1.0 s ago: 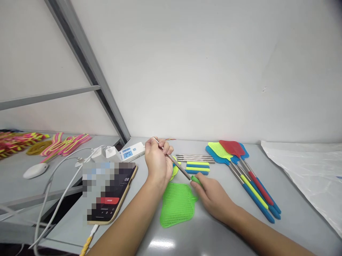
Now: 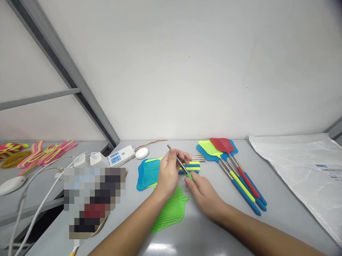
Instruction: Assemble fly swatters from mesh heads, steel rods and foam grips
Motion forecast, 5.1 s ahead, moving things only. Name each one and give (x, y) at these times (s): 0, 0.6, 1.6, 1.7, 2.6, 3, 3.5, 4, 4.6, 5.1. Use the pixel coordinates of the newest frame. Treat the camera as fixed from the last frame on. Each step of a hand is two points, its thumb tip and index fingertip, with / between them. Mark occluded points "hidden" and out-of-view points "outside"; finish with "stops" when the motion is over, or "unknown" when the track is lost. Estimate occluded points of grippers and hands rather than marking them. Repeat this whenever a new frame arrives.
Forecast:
telescopic steel rod: (179, 161) (184, 164) (161, 155) (162, 154) (185, 154) (182, 153) (184, 154) (191, 157) (194, 164) (194, 164)
green foam grip: (190, 178) hidden (181, 175) (182, 175) (189, 178) (187, 177) (189, 176) hidden hidden hidden
left hand: (173, 148)/(182, 157) (182, 150)/(186, 166) (149, 141)/(161, 147) (152, 142)/(164, 147) (189, 158)/(197, 163) (184, 151)/(190, 164) (186, 152)/(190, 165) (192, 159)/(196, 173) (194, 163)/(196, 179) (197, 167)/(197, 182)
right hand: (186, 178)/(188, 188) (188, 178)/(186, 186) (183, 183)/(195, 194) (184, 182)/(195, 195) (187, 182)/(187, 186) (185, 181)/(191, 187) (187, 180)/(192, 187) (187, 183)/(183, 179) (187, 185)/(186, 184) (187, 183)/(184, 178)

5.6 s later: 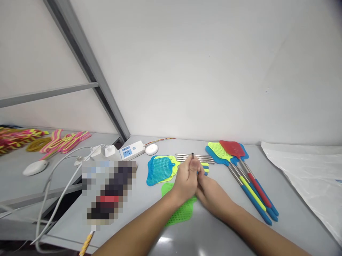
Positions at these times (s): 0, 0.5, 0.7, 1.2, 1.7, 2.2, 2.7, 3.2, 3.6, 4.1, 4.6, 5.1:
telescopic steel rod: (193, 156) (176, 157) (177, 153) (189, 152) (200, 166) (200, 176) (209, 192) (208, 187) (208, 178) (206, 173) (209, 176) (206, 180)
green foam grip: hidden (192, 176) (192, 176) (204, 177) (215, 171) (219, 177) (225, 184) (223, 181) (223, 173) (220, 169) (225, 170) (222, 167)
green mesh swatter head: (180, 206) (180, 206) (180, 206) (180, 206) (180, 206) (180, 206) (177, 206) (180, 217) (181, 202) (181, 200) (181, 203) (178, 198)
left hand: (197, 159)/(199, 171) (169, 148)/(180, 155) (177, 151)/(187, 161) (197, 161)/(203, 168) (204, 167)/(209, 166) (188, 159)/(183, 168) (192, 204)/(194, 191) (197, 199)/(192, 196) (198, 175)/(199, 184) (196, 164)/(197, 172) (200, 169)/(199, 174) (198, 167)/(196, 170)
right hand: (193, 186)/(191, 184) (196, 187)/(207, 196) (196, 187)/(208, 196) (201, 183)/(201, 185) (206, 171)/(219, 177) (211, 179)/(222, 184) (224, 188)/(222, 191) (223, 182)/(217, 185) (216, 177)/(218, 178) (215, 171)/(220, 173) (219, 170)/(224, 173) (214, 172)/(218, 176)

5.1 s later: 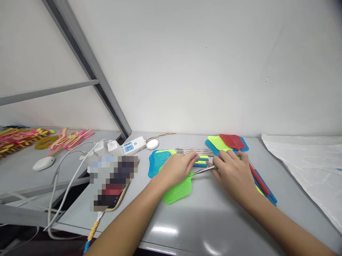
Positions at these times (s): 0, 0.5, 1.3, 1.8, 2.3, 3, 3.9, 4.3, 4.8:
telescopic steel rod: (205, 170) (207, 153) (186, 161) (189, 161) (190, 160) (202, 168) (200, 169) (185, 164) (198, 169)
green foam grip: (220, 158) (218, 156) (199, 176) (200, 176) (200, 173) (213, 202) (211, 203) (209, 215) (215, 216)
green mesh swatter head: (178, 187) (177, 144) (163, 134) (168, 134) (169, 133) (193, 139) (190, 138) (168, 125) (182, 127)
left hand: (196, 158)/(196, 162) (206, 174)/(206, 180) (168, 138)/(174, 137) (176, 140)/(183, 141) (179, 142)/(188, 150) (201, 155)/(209, 165) (199, 153)/(203, 166) (177, 137)/(182, 145) (193, 149)/(201, 158)
right hand: (213, 163)/(217, 166) (215, 157)/(219, 161) (194, 179)/(201, 191) (196, 176)/(202, 188) (195, 174)/(200, 186) (198, 166)/(198, 183) (194, 170)/(202, 189) (187, 181)/(198, 203) (194, 169)/(198, 191)

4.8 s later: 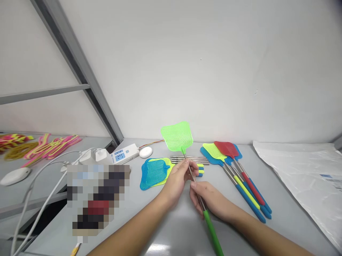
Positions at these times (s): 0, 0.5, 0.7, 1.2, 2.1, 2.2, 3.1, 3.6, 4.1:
telescopic steel rod: (194, 181) (190, 176) (186, 174) (192, 171) (187, 170) (178, 170) (183, 167) (181, 169) (183, 162)
green foam grip: (213, 234) (222, 225) (223, 224) (225, 226) (228, 221) (229, 222) (231, 225) (230, 224) (229, 220)
green mesh swatter head: (177, 137) (161, 135) (151, 132) (168, 130) (146, 125) (128, 121) (141, 116) (136, 119) (142, 108)
left hand: (189, 159)/(197, 169) (177, 151)/(184, 158) (169, 147)/(175, 152) (196, 165)/(202, 174) (174, 150)/(181, 157) (160, 144)/(166, 150) (176, 153)/(185, 162) (168, 148)/(177, 155) (181, 154)/(188, 164)
right hand: (191, 181)/(194, 205) (190, 182)/(199, 204) (189, 185)/(201, 206) (193, 181)/(204, 202) (190, 183)/(203, 197) (189, 188)/(203, 201) (192, 179)/(205, 197) (191, 184)/(202, 197) (195, 176)/(204, 192)

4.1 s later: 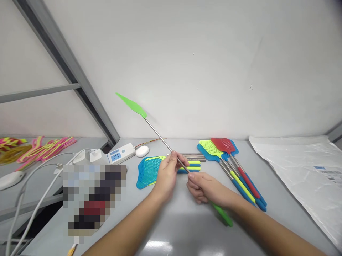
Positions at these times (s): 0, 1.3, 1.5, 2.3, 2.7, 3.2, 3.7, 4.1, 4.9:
telescopic steel rod: (178, 159) (174, 156) (172, 154) (162, 153) (169, 149) (160, 146) (148, 142) (159, 138) (158, 109)
green foam grip: (223, 215) (223, 220) (222, 220) (222, 225) (225, 227) (224, 230) hidden hidden hidden
green mesh swatter head: (133, 106) (122, 92) (120, 91) (94, 80) (112, 73) (89, 62) (42, 40) (76, 36) outside
left hand: (175, 151)/(182, 161) (186, 165)/(198, 175) (179, 158)/(189, 171) (159, 144)/(168, 155) (179, 156)/(188, 169) (164, 145)/(171, 157) (149, 141)/(162, 149) (182, 160)/(194, 170) (169, 117)/(175, 135)
right hand: (190, 173)/(199, 189) (190, 177)/(199, 193) (189, 176)/(200, 193) (186, 182)/(196, 199) (188, 176)/(193, 194) (186, 180)/(196, 198) (186, 186)/(197, 198) (190, 179)/(199, 195) (194, 179)/(201, 199)

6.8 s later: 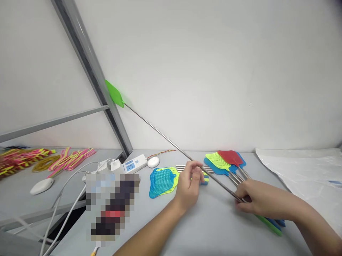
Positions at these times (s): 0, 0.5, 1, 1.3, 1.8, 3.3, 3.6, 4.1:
telescopic steel rod: (190, 158) (198, 162) (206, 166) (212, 169) (217, 168) (211, 163) (241, 169) (252, 167)
green foam grip: (270, 225) (291, 224) (316, 222) (334, 221) hidden (314, 183) outside hidden
green mesh swatter head: (115, 95) (121, 110) (127, 124) (131, 132) (132, 140) (120, 146) (142, 162) (153, 165)
left hand: (198, 169)/(203, 167) (216, 188)/(216, 171) (222, 191)/(220, 168) (215, 184)/(214, 163) (193, 164)/(195, 154) (157, 151)/(165, 153) (197, 166)/(205, 174) (171, 160)/(182, 164)

